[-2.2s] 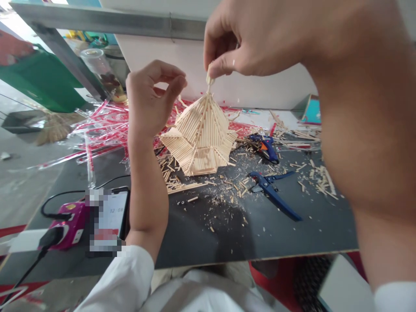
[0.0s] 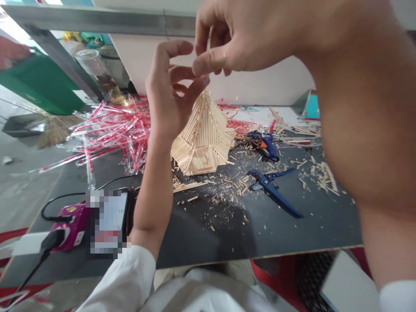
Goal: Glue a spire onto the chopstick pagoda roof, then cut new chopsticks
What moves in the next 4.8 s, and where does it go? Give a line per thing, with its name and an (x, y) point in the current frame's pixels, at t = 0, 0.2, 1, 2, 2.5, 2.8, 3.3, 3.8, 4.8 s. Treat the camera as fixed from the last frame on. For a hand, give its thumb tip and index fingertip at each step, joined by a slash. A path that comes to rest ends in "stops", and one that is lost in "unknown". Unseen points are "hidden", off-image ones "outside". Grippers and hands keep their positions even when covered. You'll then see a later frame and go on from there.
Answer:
right hand: (202, 67)/(206, 60) (210, 71)/(202, 68) (204, 65)/(213, 62) (210, 67)/(211, 70) (205, 68)/(211, 64) (203, 61)/(214, 63) (196, 61)/(214, 60) (208, 67)/(211, 64) (194, 71)/(203, 58)

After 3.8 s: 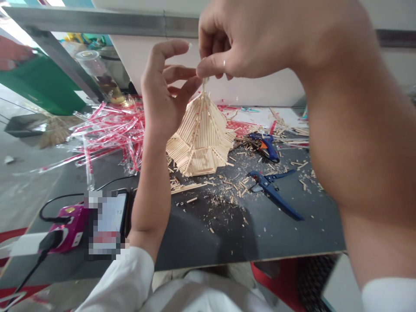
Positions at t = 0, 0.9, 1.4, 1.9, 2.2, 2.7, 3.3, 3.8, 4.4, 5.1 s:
small wooden stick spire: (205, 79) (204, 78) (205, 70) (206, 78) (205, 81) (203, 71) (205, 71) (205, 77) (205, 76) (203, 68)
right hand: (206, 68)/(209, 64) (192, 71)/(202, 58) (213, 71)/(209, 63) (204, 73)/(217, 72) (201, 74)/(217, 72) (202, 76)/(198, 61) (213, 70)/(209, 65) (203, 72)/(206, 66) (199, 72)/(207, 63) (220, 65)/(205, 61)

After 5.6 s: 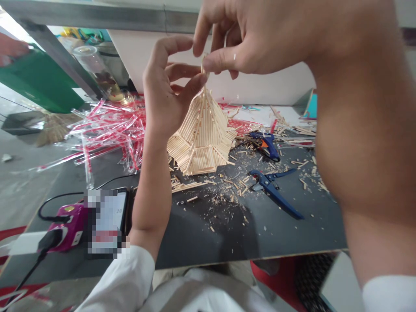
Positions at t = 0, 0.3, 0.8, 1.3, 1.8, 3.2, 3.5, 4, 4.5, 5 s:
small wooden stick spire: (205, 65) (206, 71) (207, 72) (205, 68) (207, 74) (208, 71) (208, 71) (206, 71) (205, 66) (205, 64)
left hand: (212, 87)/(193, 46) (214, 87)/(193, 46) (211, 82)/(196, 47) (214, 82)/(198, 45) (215, 86)/(194, 45) (206, 77)/(188, 54) (203, 75)/(190, 56) (209, 81)/(190, 55) (206, 82)/(191, 57) (202, 83)/(192, 57)
right hand: (214, 62)/(200, 57) (218, 61)/(209, 63) (206, 65)/(210, 64) unknown

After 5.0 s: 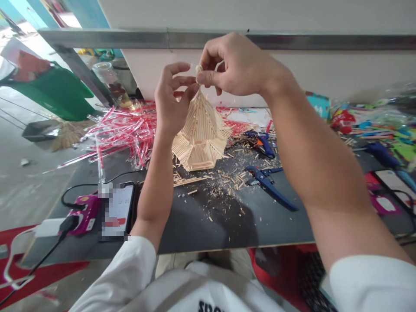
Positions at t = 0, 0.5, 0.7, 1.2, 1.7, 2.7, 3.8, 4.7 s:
right hand: (199, 80)/(202, 77) (198, 80)/(203, 79) (198, 77)/(200, 74) (198, 67)/(199, 72) (197, 72)/(198, 77) (203, 70)/(194, 69) (192, 72)/(196, 72) (200, 76)/(197, 78)

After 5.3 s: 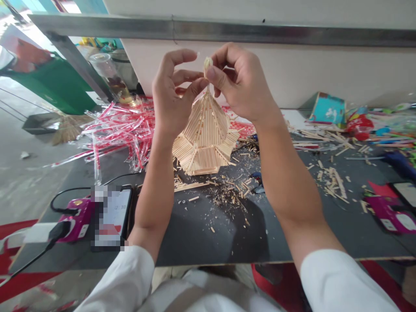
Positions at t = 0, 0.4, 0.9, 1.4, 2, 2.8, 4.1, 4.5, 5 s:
left hand: (210, 82)/(194, 59) (212, 83)/(195, 60) (210, 81)/(196, 60) (210, 81)/(194, 60) (208, 84)/(195, 58) (206, 79)/(195, 61) stops
right hand: (207, 70)/(204, 73) (208, 72)/(206, 75) (206, 72)/(204, 73) (207, 71)/(206, 76) (200, 70)/(212, 79) (199, 64)/(213, 72) (206, 63)/(216, 73) stops

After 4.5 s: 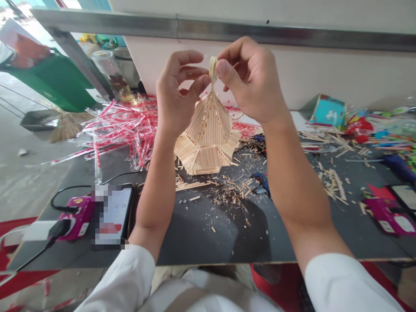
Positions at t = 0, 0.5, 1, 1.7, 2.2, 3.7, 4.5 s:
left hand: (211, 78)/(201, 60) (209, 79)/(201, 60) (210, 80)/(199, 60) (204, 78)/(190, 57) (201, 76)/(193, 52) (220, 82)/(213, 54) (221, 81)/(215, 55)
right hand: (211, 65)/(221, 73) (213, 64)/(223, 71) (211, 66)/(221, 71) (219, 67)/(221, 72) (216, 76)/(216, 76) (293, 59)/(274, 61) (261, 69)/(252, 74)

